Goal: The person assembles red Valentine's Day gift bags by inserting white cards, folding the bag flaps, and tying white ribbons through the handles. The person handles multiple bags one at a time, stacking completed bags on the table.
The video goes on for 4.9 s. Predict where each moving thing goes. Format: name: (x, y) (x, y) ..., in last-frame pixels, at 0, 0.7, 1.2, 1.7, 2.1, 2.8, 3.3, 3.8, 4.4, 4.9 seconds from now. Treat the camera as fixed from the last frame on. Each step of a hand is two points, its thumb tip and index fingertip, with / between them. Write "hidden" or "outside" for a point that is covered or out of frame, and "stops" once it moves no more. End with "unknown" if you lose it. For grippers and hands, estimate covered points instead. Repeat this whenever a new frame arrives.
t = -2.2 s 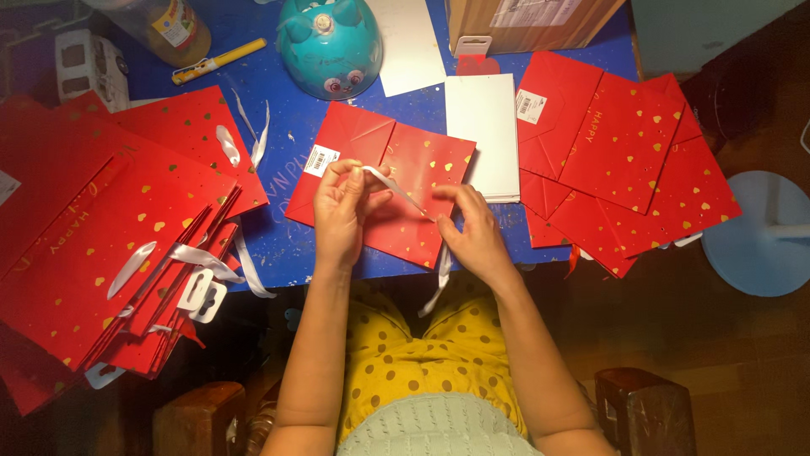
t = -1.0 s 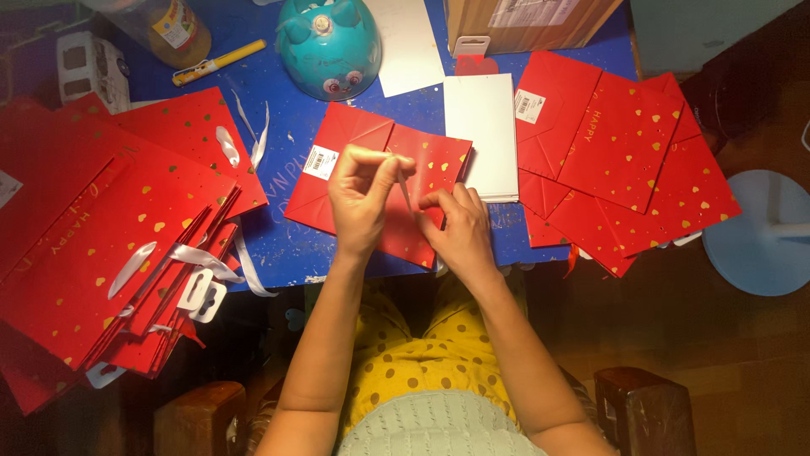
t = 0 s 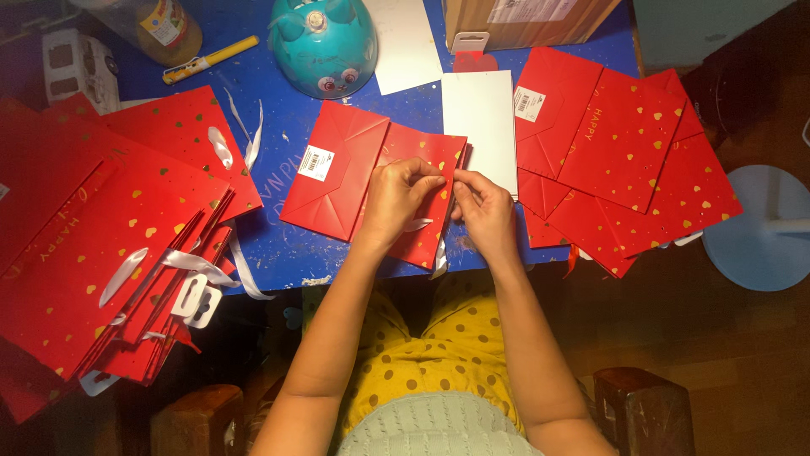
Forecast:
red gift bag with gold hearts: (372, 185) (372, 183) (376, 189) (377, 191) (378, 193) (375, 188) (371, 194) (371, 193) (384, 185) (370, 78)
white ribbon: (416, 224) (415, 224) (424, 207) (445, 201) (444, 197) (430, 191) (419, 186) (437, 213) (439, 192) (433, 163)
left hand: (438, 177)/(435, 174) (444, 174)/(437, 174) (436, 172)/(440, 158) (449, 185)/(447, 177) (454, 210)/(437, 159) (446, 218)/(458, 169) (424, 207)/(430, 156) (443, 273)/(425, 205) (426, 255)/(434, 226) (357, 309)/(335, 283)
right hand: (454, 182)/(451, 171) (451, 179)/(453, 171) (474, 170)/(470, 172) (524, 157)/(514, 156) (524, 167)/(503, 168) (436, 234)/(433, 214) (448, 244)/(433, 227) (468, 222)/(459, 194) (437, 203)/(429, 183) (431, 174)/(446, 135)

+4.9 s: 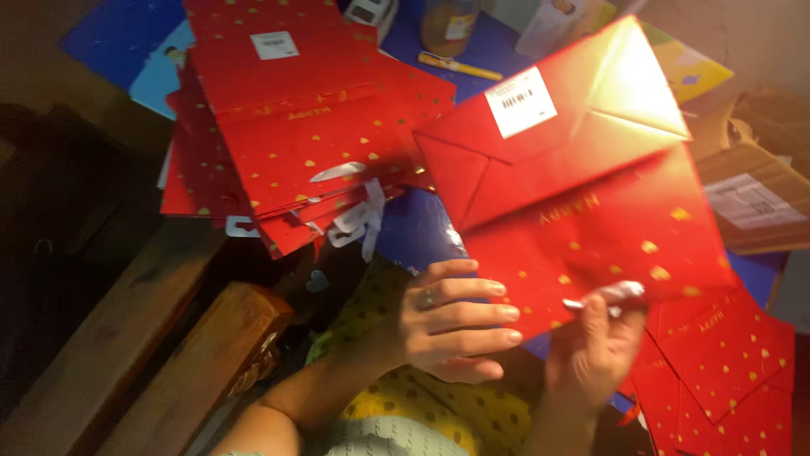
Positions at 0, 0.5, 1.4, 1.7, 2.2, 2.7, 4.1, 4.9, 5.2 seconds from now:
red gift bag with gold hearts: (576, 190) (316, 109) (266, 122) stops
white ribbon: (613, 295) (338, 164) (314, 184) stops
red gift bag with gold hearts: (719, 348) (719, 348) (719, 348) (719, 348) (719, 348) (716, 359) (807, 391) (549, 246) (544, 247)
left hand: (506, 365)/(514, 337) (360, 273)/(367, 263) (501, 283)/(510, 248) (548, 326)/(568, 294) (611, 378)/(653, 354) (659, 404)/(702, 399) (681, 427)/(726, 400) (572, 319)/(562, 266) (542, 297)/(544, 292)
right hand: (594, 298)/(629, 281) (363, 217)/(358, 173) (510, 267)/(507, 248) (565, 310)/(565, 291) (630, 363)/(645, 343) (707, 420)/(762, 431) outside (535, 327)/(537, 305) (529, 327)/(531, 321)

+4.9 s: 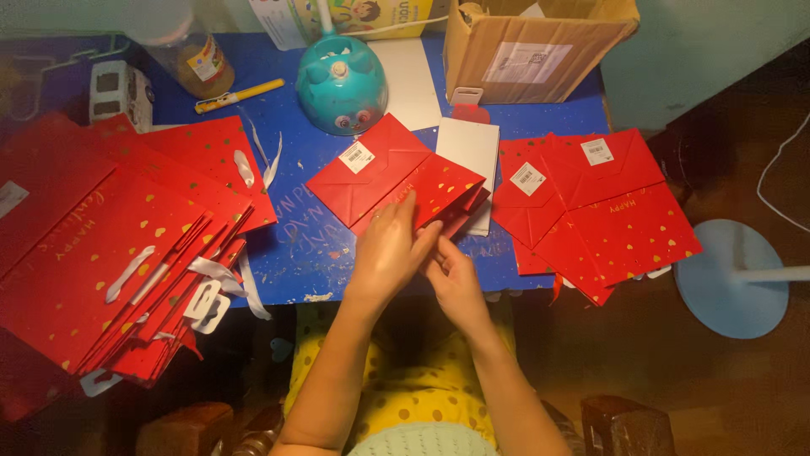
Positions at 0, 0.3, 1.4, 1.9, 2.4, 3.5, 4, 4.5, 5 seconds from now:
red gift bag with gold hearts: (396, 181) (396, 184) (355, 179) (365, 199) (376, 201) (400, 197) (379, 192) (401, 197) (410, 188)
white card: (468, 158) (468, 158) (468, 158) (465, 156) (464, 158) (598, 89) (407, 169) (409, 205) (457, 181)
left hand: (439, 227)/(410, 191) (412, 226)/(413, 221) (309, 185)/(319, 146) (329, 203)/(338, 166) (347, 204)/(354, 168) (353, 138)/(363, 119) (353, 159)/(349, 124) (313, 201)/(342, 147) (353, 232)/(371, 173)
right hand: (421, 253)/(415, 234) (419, 256)/(419, 250) (479, 174)/(496, 145) (464, 180)/(486, 126) (433, 187)/(492, 136) (555, 177)/(644, 93) (407, 208)/(461, 96) (469, 192)/(455, 184) (350, 223)/(353, 187)

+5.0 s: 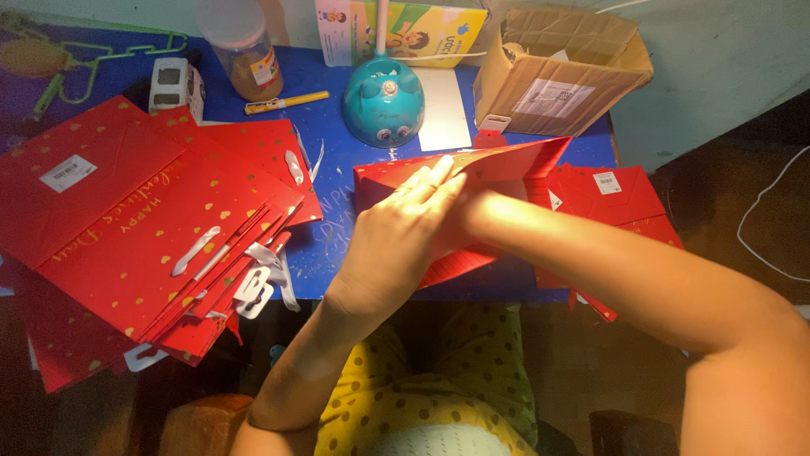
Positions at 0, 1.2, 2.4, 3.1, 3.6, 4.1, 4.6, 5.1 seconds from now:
red gift bag with gold hearts: (458, 196) (425, 185) (430, 187) (431, 202) (440, 223) (436, 220) stops
white ribbon: (316, 161) (316, 161) (316, 161) (316, 161) (316, 161) (316, 161) (316, 161) (340, 188)
white ribbon: (319, 139) (319, 139) (319, 139) (319, 139) (319, 139) (319, 139) (319, 139) (371, 137)
left hand: (432, 222)/(458, 172) (371, 216)/(411, 161) (336, 187)/(364, 165) (389, 159)/(363, 116) (397, 198)/(416, 173) (418, 201)/(414, 182) (399, 175)/(363, 141) (389, 174)/(396, 147)
right hand: (405, 222)/(408, 191) (410, 198)/(401, 170) (476, 203)/(472, 179) (490, 163)/(497, 127) (465, 191)/(448, 170) (451, 194)/(448, 180) (432, 203)/(444, 168) (432, 202)/(442, 173)

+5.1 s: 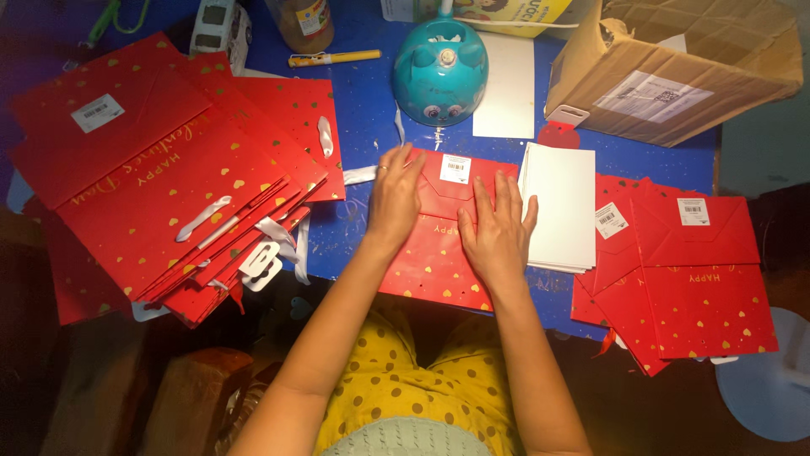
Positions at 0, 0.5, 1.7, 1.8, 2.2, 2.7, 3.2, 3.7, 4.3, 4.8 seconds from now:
red gift bag with gold hearts: (445, 231) (445, 231) (445, 231) (445, 231) (450, 233) (452, 206) stops
white ribbon: (361, 175) (406, 180) (523, 250) (526, 264) (597, 383) (506, 340) (442, 310) (431, 310) (419, 302) (439, 241)
white ribbon: (399, 127) (377, 192) (376, 202) stops
left hand: (414, 170)/(428, 141) (475, 214)/(500, 192) (454, 218)/(460, 210) (450, 233)/(456, 225) (415, 307)/(423, 268) (446, 252)/(444, 249) (439, 251)/(441, 250) (443, 255)/(443, 252) (445, 253)/(443, 252) (429, 208)/(430, 210)
right hand: (460, 210)/(478, 178) (481, 202)/(476, 191) (700, 284)/(670, 279) (704, 299)/(684, 291) (807, 425)/outside (474, 257)/(475, 253) (452, 261)/(457, 264) (449, 267)/(457, 267) (455, 269)/(460, 267) (458, 269)/(463, 268)

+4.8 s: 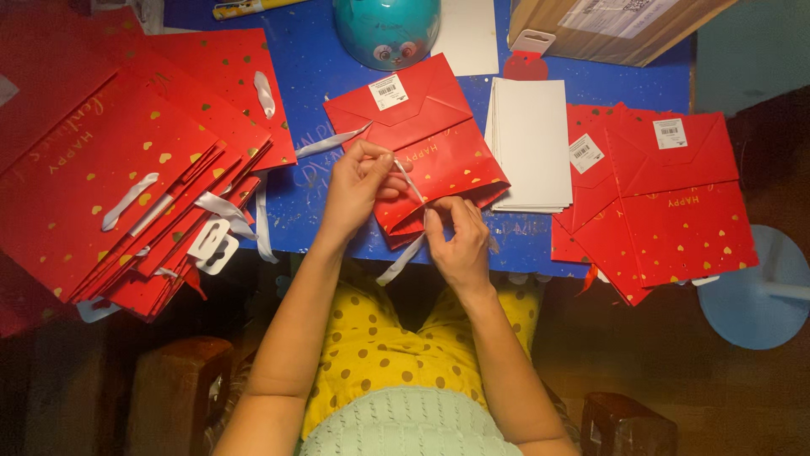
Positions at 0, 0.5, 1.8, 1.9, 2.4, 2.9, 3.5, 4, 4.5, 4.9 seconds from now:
white ribbon: (410, 187) (393, 168) (422, 245) (422, 245) (419, 254) (433, 181) (435, 180) (435, 189) (449, 210) (451, 205)
left hand: (391, 149)/(394, 152) (347, 115)/(353, 118) (444, 190)/(447, 182) (447, 188)/(449, 180) (446, 200)/(446, 189) (422, 166)/(432, 150) (423, 211)/(419, 207) (430, 197)/(438, 160) (443, 225)/(449, 183) (430, 226)/(424, 207)
right hand: (430, 211)/(435, 209) (431, 211)/(436, 211) (464, 204)/(470, 183) (466, 202)/(469, 183) (468, 198)/(465, 183) (469, 198)/(467, 200) (469, 199)/(465, 200) (470, 202)/(470, 208) (515, 218)/(514, 224) (517, 223)/(512, 220)

